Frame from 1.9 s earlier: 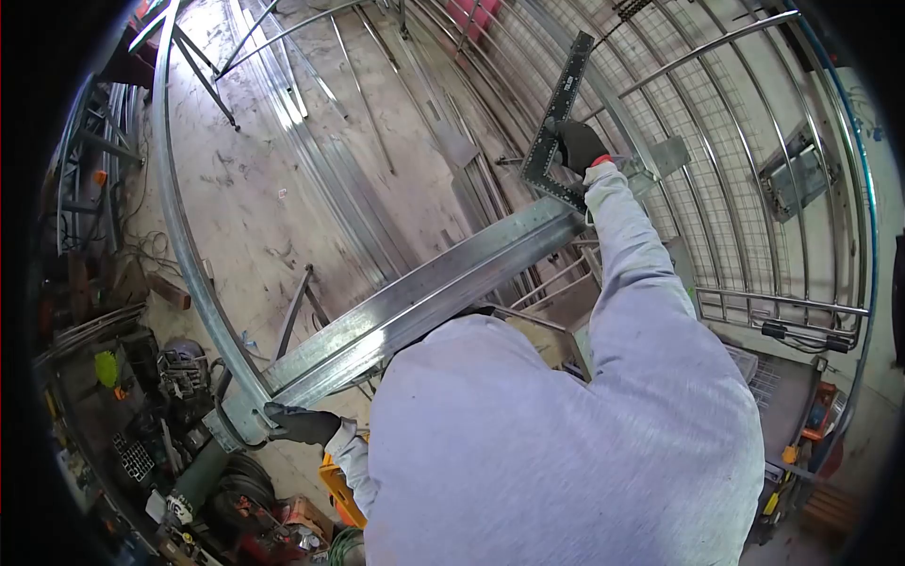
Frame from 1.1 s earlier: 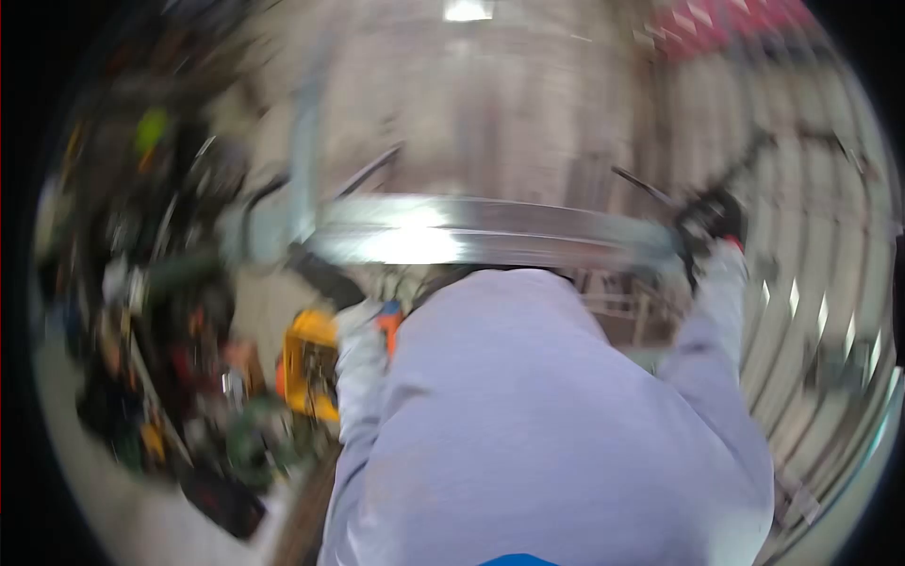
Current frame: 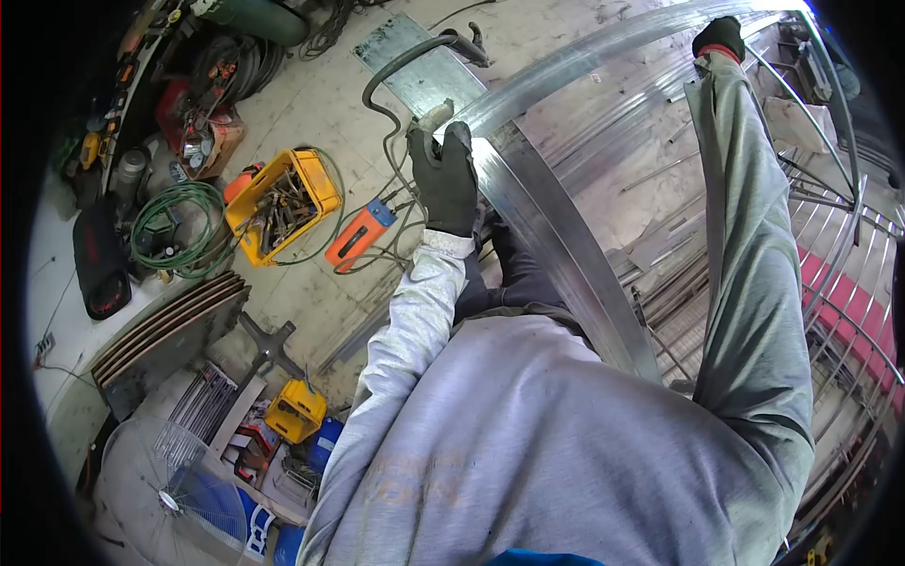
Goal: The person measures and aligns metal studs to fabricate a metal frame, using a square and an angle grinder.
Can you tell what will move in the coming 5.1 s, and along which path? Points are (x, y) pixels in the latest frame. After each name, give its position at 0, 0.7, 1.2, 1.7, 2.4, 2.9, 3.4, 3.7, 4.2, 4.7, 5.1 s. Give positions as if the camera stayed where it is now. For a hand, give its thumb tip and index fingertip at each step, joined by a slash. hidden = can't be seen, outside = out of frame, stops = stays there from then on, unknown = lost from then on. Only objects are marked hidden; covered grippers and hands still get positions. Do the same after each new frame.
long galvanized square tube: (608, 42) (607, 39) (605, 45) (644, 27) (601, 30) (605, 33) (606, 33) (592, 40) (563, 38) (546, 39) (544, 41)
left hand: (452, 129)/(447, 111) (449, 132)/(442, 112) (448, 132)/(438, 114) (440, 131)/(436, 116) (454, 130)/(433, 114) (455, 132)/(437, 115) (454, 134)/(442, 116) (455, 128)/(430, 115) (464, 141)/(426, 128) (468, 138)/(431, 126) (467, 139)/(424, 123)
right hand: (727, 12)/(705, 24) (722, 1)/(701, 11) (715, 8)/(698, 18) (742, 30)/(737, 50) (491, 126)/(468, 75) (490, 131)/(471, 84) (492, 133)/(473, 87) (491, 133)/(472, 88) (488, 140)/(470, 87) stops

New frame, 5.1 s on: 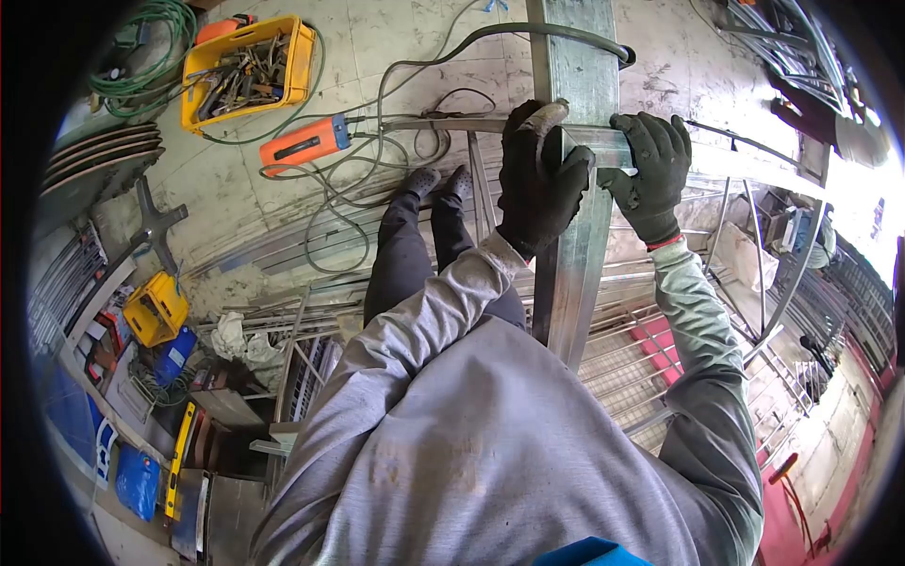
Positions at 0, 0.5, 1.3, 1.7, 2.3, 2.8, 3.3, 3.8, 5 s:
black L-shaped framing square: hidden hidden (623, 443) (623, 443) (641, 421) (712, 266) (679, 208) (674, 199) (694, 202)
long galvanized square tube: (718, 160) (722, 167) (682, 154) (710, 142) (702, 146) (692, 150) (668, 139) (660, 136) (689, 140)
left hand: (575, 154)/(555, 110) (572, 145)/(569, 115) (573, 132)/(552, 105) (554, 114)/(546, 93) (558, 113)/(547, 92) (577, 127)/(566, 97) (570, 125)/(566, 99) (569, 124)/(558, 96) (560, 122)/(556, 96)
right hand: (591, 170)/(622, 117) (593, 166)/(622, 117) (678, 270)/(714, 265) (613, 443)/(613, 441) (625, 407)/(627, 398) (670, 222)/(703, 212) (649, 181)/(656, 166) (659, 168)/(645, 158) (675, 168)/(662, 163)

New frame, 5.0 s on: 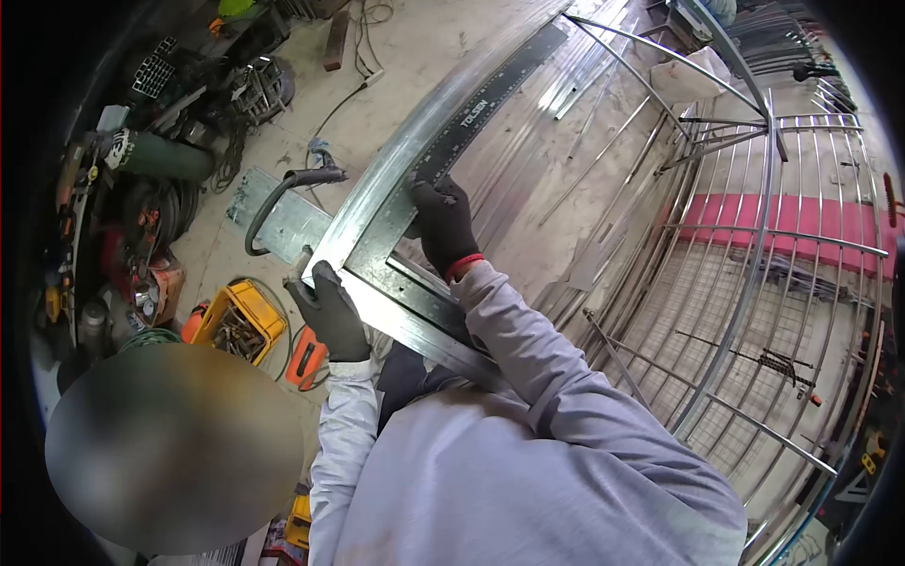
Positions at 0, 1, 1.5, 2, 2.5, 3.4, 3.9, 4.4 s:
black L-shaped framing square: (396, 215) (685, 359) (660, 391) (658, 389) hidden hidden hidden hidden
long galvanized square tube: (417, 132) (519, 30) (516, 33) (460, 71) (408, 128) (431, 112) (460, 81) (487, 68)
right hand: (414, 177)/(408, 186) (668, 350)/(663, 346) (661, 388)/(656, 385) (674, 390)/(670, 394) (553, 85)/(552, 58) (438, 34)/(445, 25) (437, 42)/(459, 39) (381, 134)/(370, 104)

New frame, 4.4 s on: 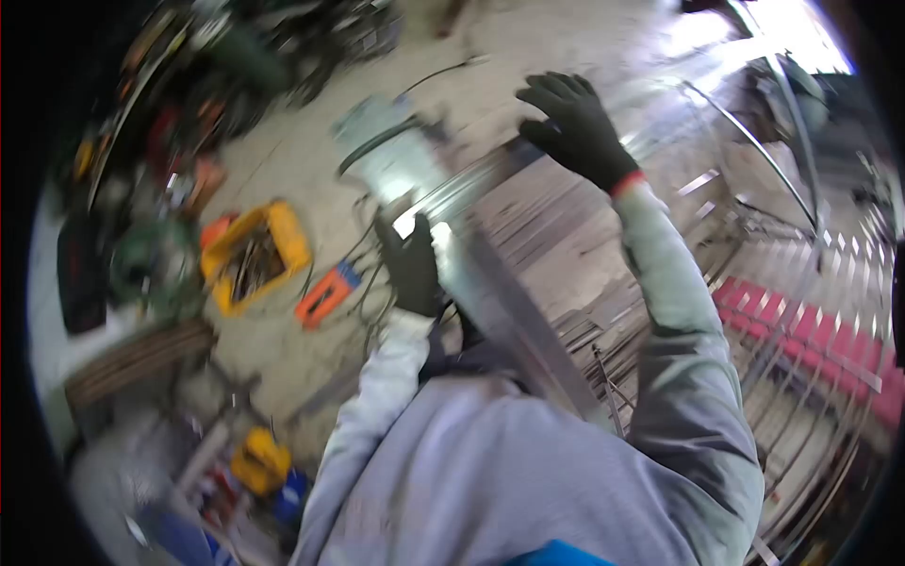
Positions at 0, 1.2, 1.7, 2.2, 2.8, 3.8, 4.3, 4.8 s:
black L-shaped framing square: hidden hidden hidden hidden (706, 434) (650, 433) (727, 372) (617, 217)
long galvanized square tube: (629, 110) (546, 128) (553, 124) (553, 126) (541, 134) (648, 93) (657, 91) (554, 130)
right hand: (525, 125)/(525, 95) (453, 213)/(439, 169) (449, 214)/(437, 167) (449, 214)/(437, 169) (496, 221)/(506, 170) (665, 433)/(658, 427) (733, 358)/(725, 355) (611, 193)/(626, 160)

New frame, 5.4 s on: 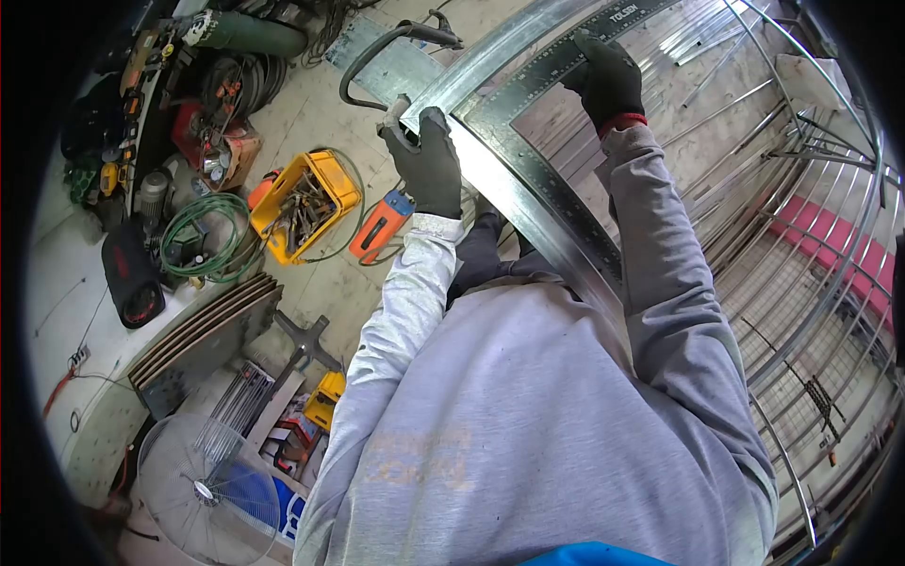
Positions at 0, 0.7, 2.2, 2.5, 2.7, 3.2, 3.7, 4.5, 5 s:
black L-shaped framing square: (530, 82) (516, 76) (517, 70) (527, 70) (527, 82) (728, 181) (718, 375) (679, 390) (719, 409)
long galvanized square tube: (516, 34) (514, 34) (515, 33) (508, 42) (501, 50) (553, 5) outside (540, 22) (557, 11)
left hand: (428, 116)/(409, 103) (429, 115)/(409, 103) (422, 118)/(402, 105) (430, 113)/(412, 102) (426, 123)/(416, 107) (416, 130)/(406, 108) (409, 121)/(404, 102) (425, 125)/(420, 107) (373, 156)/(374, 140)
right hand: (582, 38)/(571, 44) (565, 37)/(558, 43) (563, 58)/(561, 35) (573, 45)/(560, 42) (564, 37)/(559, 47) (739, 161)/(741, 151) (731, 368)/(725, 365) (715, 376)/(709, 376) (719, 259)/(745, 247)

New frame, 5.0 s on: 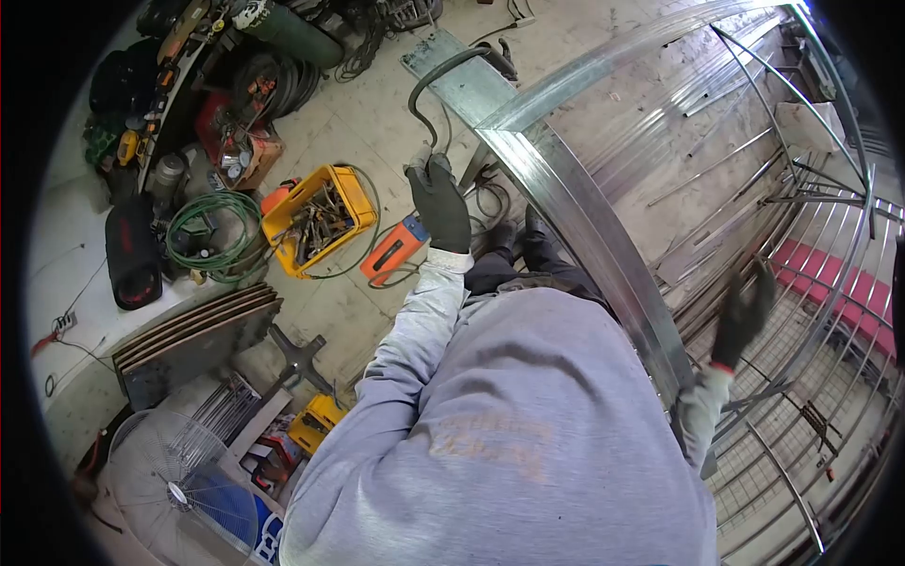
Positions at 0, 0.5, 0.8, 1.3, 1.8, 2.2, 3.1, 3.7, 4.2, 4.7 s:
welding electrode holder with cable: (498, 61) (498, 61) (498, 61) (498, 61) hidden hidden (415, 333) (399, 271) (371, 294) (401, 318)
left hand: (433, 161)/(431, 148) (464, 152)/(452, 139) (486, 124)/(470, 119) (435, 32)/(411, 22) (519, 61)/(501, 42) (406, 18)/(407, 10) (406, 359)/(392, 325) (399, 293)/(398, 280) (368, 312)/(384, 307) (390, 341)/(374, 310)
right hand: (736, 273)/(757, 261) (523, 172)/(521, 126) (523, 173)/(519, 129) (525, 172)/(520, 128) (526, 174)/(519, 132) (526, 172)/(516, 131) (517, 179)/(516, 129) (519, 174)/(515, 132) (513, 179)/(517, 132) (522, 177)/(519, 130)

